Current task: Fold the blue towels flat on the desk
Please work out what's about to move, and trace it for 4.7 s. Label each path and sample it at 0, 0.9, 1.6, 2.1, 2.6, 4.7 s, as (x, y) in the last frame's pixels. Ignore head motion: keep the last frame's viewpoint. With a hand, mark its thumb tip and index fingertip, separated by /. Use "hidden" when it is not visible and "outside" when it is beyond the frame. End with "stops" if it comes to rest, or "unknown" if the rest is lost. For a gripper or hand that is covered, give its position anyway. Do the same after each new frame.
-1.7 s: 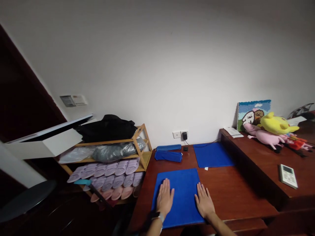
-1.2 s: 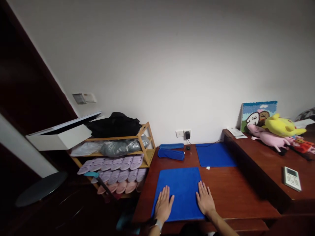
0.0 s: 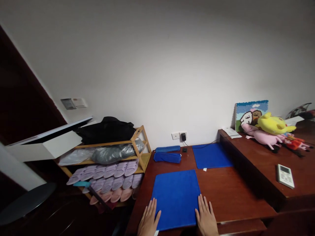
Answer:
blue folded towel: (176, 199) (176, 199) (176, 199) (160, 207) outside (224, 191)
blue folded towel: (212, 155) (214, 169) (220, 194) (223, 196) (223, 196) hidden
left hand: (158, 211)/(156, 199) (143, 215)/(146, 201) outside/(143, 224) (136, 234)/(140, 230) (116, 230)/(124, 219) (198, 215)/(203, 214)
right hand: (195, 209)/(196, 197) (206, 193)/(206, 184) (211, 228)/(209, 213) (194, 228)/(185, 217) (198, 210)/(191, 205) unknown

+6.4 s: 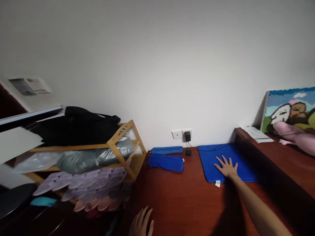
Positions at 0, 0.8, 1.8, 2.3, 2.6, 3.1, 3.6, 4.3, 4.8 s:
long blue towel with white tag: (166, 163) (162, 174) outside outside outside hidden outside outside outside
left hand: (150, 221)/(152, 209) (148, 224)/(152, 211) outside outside outside unknown
right hand: (215, 164)/(217, 157) (175, 188)/(173, 181) outside outside outside unknown

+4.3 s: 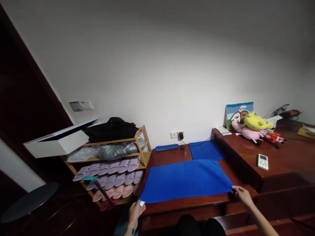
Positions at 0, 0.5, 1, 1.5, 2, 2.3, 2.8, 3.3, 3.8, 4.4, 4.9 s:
long blue towel with white tag: (186, 180) (187, 187) (186, 188) (188, 185) stops
left hand: (142, 197)/(140, 201) (139, 209)/(140, 206) (140, 205)/(142, 204) (154, 178)/(154, 173) stops
right hand: (233, 185)/(232, 188) (238, 195)/(236, 194) (222, 174)/(220, 171) (215, 170)/(216, 165) (188, 168)/(187, 162) (178, 174)/(179, 168) (216, 167)/(217, 163) (200, 166)/(200, 161) (189, 172)/(190, 167) (212, 165)/(212, 160) (171, 174)/(173, 168)

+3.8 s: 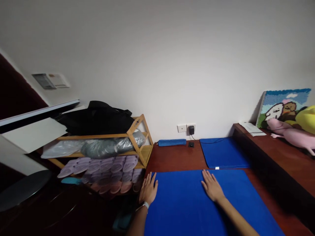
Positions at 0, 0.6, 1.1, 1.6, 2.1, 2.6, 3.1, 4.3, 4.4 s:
left hand: (156, 181)/(155, 173) (156, 180)/(155, 173) (156, 181)/(155, 173) (156, 180)/(155, 172) (156, 179)/(154, 173) (159, 202)/(158, 189) stops
right hand: (202, 182)/(202, 172) (234, 176)/(232, 166) (178, 183)/(180, 172) (238, 179)/(239, 171) (234, 177)/(234, 170) (181, 194)/(183, 181) (248, 191)/(248, 182) (260, 208)/(250, 191) unknown

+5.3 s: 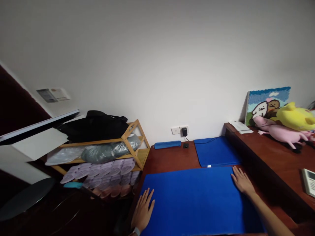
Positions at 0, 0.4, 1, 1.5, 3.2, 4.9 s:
long blue towel with white tag: (195, 200) (195, 200) (195, 200) (195, 200) (189, 194) (165, 204)
left hand: (153, 200)/(153, 188) (152, 201)/(153, 190) (149, 183)/(149, 179) (151, 182)/(151, 175) unknown
right hand: (231, 175)/(231, 168) (235, 176)/(235, 169) (233, 175)/(232, 168) (228, 174)/(228, 166) (235, 173)/(231, 166) (149, 180)/(146, 179)

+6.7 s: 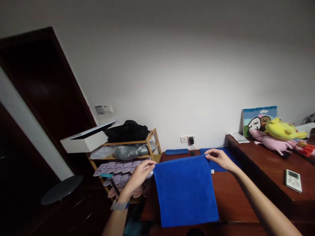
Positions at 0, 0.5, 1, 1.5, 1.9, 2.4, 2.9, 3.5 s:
long blue towel with white tag: (186, 191) (192, 185) (194, 194) (192, 194) (189, 192) (190, 196) stops
left hand: (155, 166)/(157, 166) (162, 176)/(161, 173) (168, 164)/(168, 164) (185, 176)/(187, 173) (180, 183)/(179, 177) (186, 190)/(186, 182) (186, 192)/(185, 182) (188, 179)/(187, 173)
right hand: (207, 156)/(205, 155) (226, 169)/(221, 172) (215, 162)/(211, 164) (197, 183)/(198, 177) (193, 187)/(191, 179) (203, 185)/(204, 179) (201, 178)/(203, 172) (202, 179)/(203, 173)

